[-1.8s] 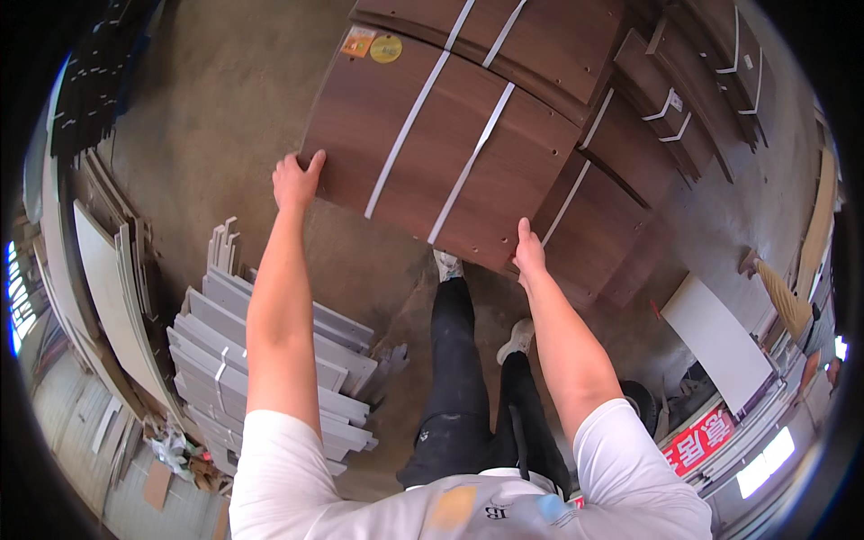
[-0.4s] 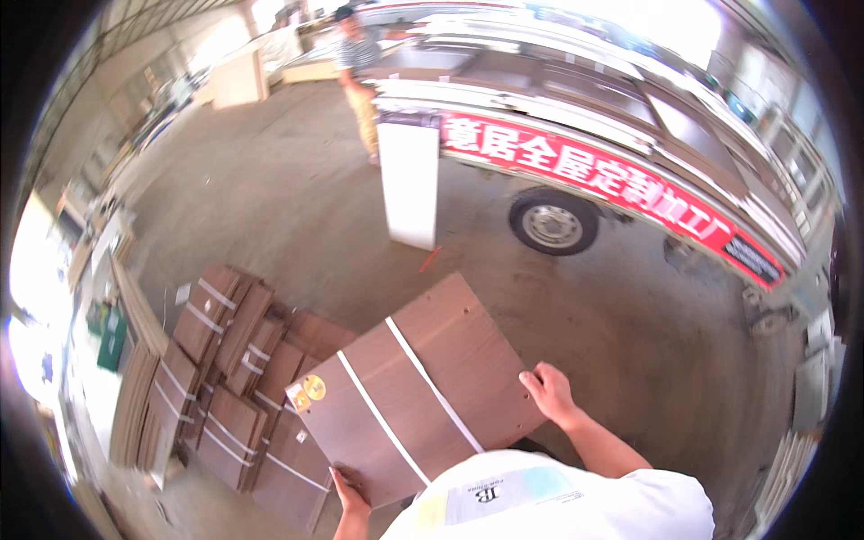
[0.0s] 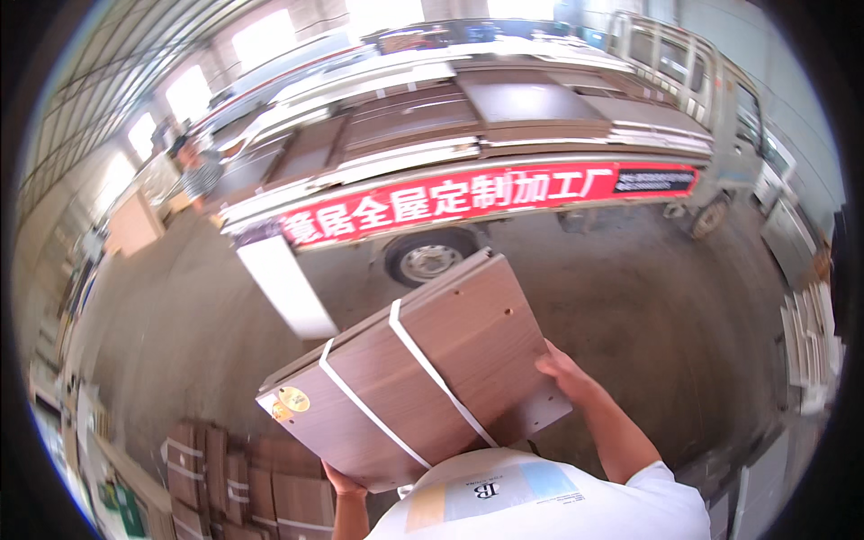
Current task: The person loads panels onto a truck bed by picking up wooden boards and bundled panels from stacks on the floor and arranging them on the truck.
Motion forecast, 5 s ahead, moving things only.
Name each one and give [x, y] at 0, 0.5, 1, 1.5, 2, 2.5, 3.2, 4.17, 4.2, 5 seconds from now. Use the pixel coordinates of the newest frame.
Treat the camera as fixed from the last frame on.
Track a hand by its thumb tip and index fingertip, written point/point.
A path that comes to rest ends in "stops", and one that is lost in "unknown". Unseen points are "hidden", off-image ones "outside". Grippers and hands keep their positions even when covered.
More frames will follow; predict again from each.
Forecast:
strapped brown panel bundle with yellow and orange stickers: [412, 375] [577, 272] [666, 224] [685, 187] [687, 137] [679, 121] [678, 118] [674, 116] [674, 116] hidden
left hand: [327, 453]/[346, 434] [467, 250]/[481, 251] [588, 183]/[595, 188] [624, 151]/[628, 159] [645, 111]/[642, 117] [658, 116]/[645, 114] [661, 112]/[649, 107] [675, 164]/[672, 162] [675, 180]/[672, 178] [622, 289]/[617, 294]
right hand: [546, 353]/[535, 345] [677, 326]/[662, 317] [732, 287]/[721, 282] [739, 235]/[730, 234] [736, 165]/[728, 168] [713, 134]/[716, 134] [715, 136]/[719, 141] [709, 184]/[708, 186] [704, 193]/[702, 196] [600, 263]/[603, 266]

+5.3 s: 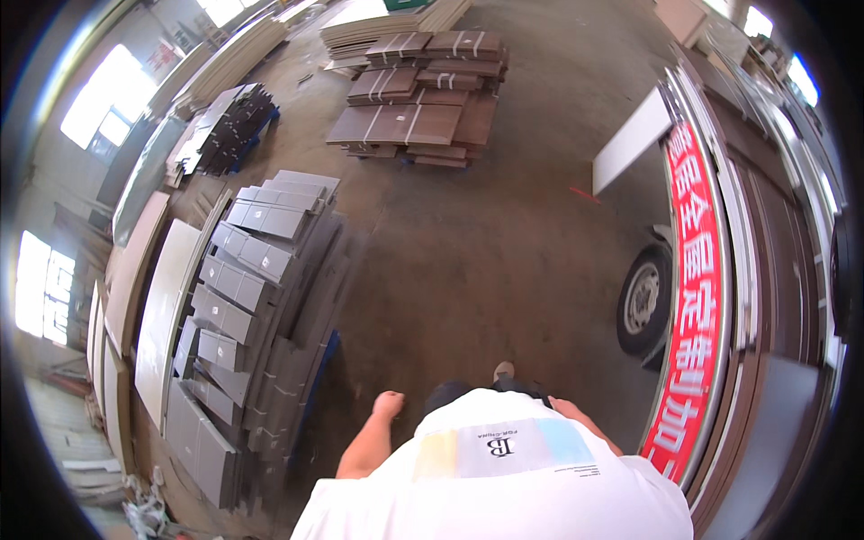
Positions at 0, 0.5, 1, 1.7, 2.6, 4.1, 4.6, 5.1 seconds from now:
strapped plain brown panel bundle: [382, 85] [382, 85] [382, 85] [382, 85] [397, 82] [384, 96] [416, 76] [468, 146]
left hand: [413, 392]/[414, 392] [405, 326]/[405, 332] [391, 171]/[393, 177] [384, 120]/[385, 124] [387, 107]/[389, 108] [346, 116]/[352, 126] [379, 85]/[389, 94] [464, 98]/[475, 117]
right hand: [551, 401]/[555, 407] [547, 258]/[544, 267] [498, 195]/[498, 203] [445, 131]/[445, 137] [418, 135]/[417, 142] [422, 104]/[433, 120] [444, 115]/[433, 130] [433, 243]/[433, 250]

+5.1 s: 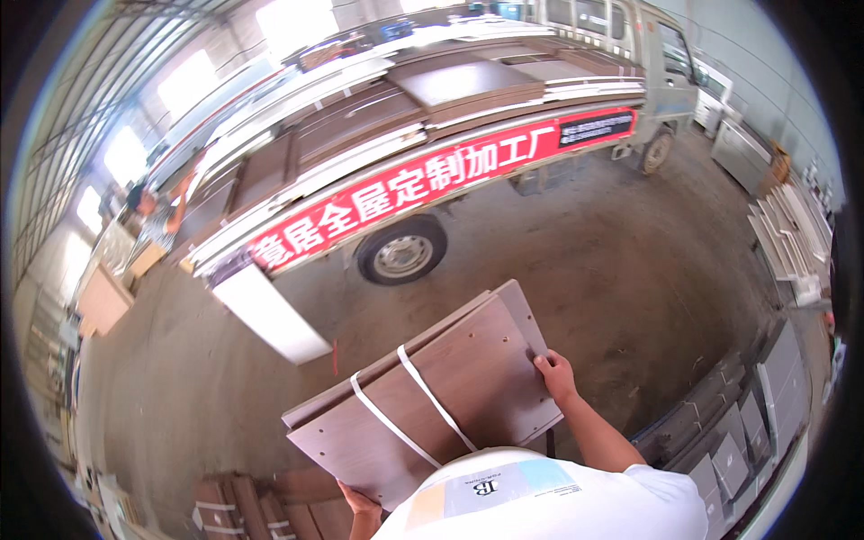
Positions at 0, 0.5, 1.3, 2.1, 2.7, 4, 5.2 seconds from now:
strapped plain brown panel bundle: [425, 402] [525, 237] [549, 62] [530, 40] [517, 42] stops
large brown panel with a small white label: [459, 84] [459, 84] [459, 84] [459, 84] [459, 84] [478, 79] [496, 52]
left hand: [339, 475]/[353, 459] [417, 268]/[431, 268] [465, 77]/[465, 90] [510, 72]/[502, 59] [501, 64]/[495, 53] [409, 107]/[400, 119] [479, 68]/[463, 65]
right hand: [538, 357]/[539, 362] [625, 278]/[618, 285] [598, 80]/[598, 83] [553, 65]/[549, 55] [542, 63]/[537, 50] [515, 78]/[510, 73] [522, 53]/[524, 54]

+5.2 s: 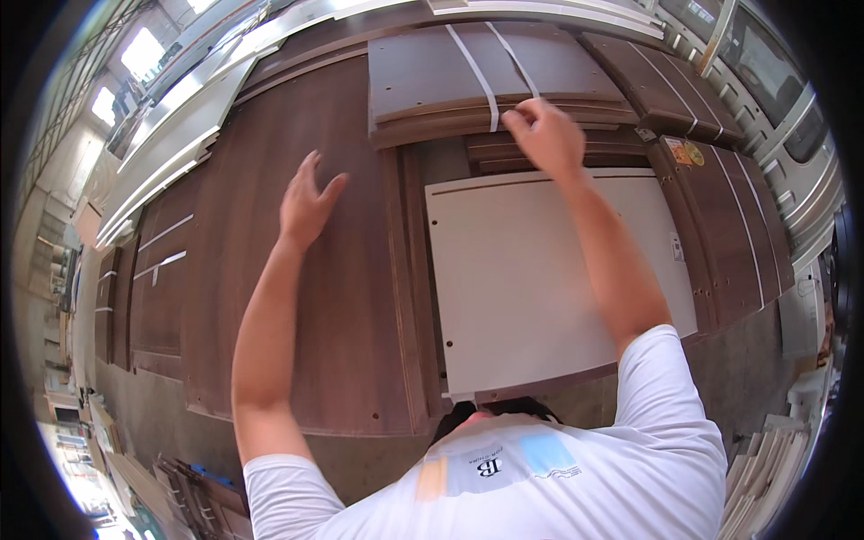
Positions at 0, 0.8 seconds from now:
left hand: [343, 177]/[314, 155] [405, 132]/[376, 101]
right hand: [512, 117]/[525, 113] [538, 101]/[545, 103]

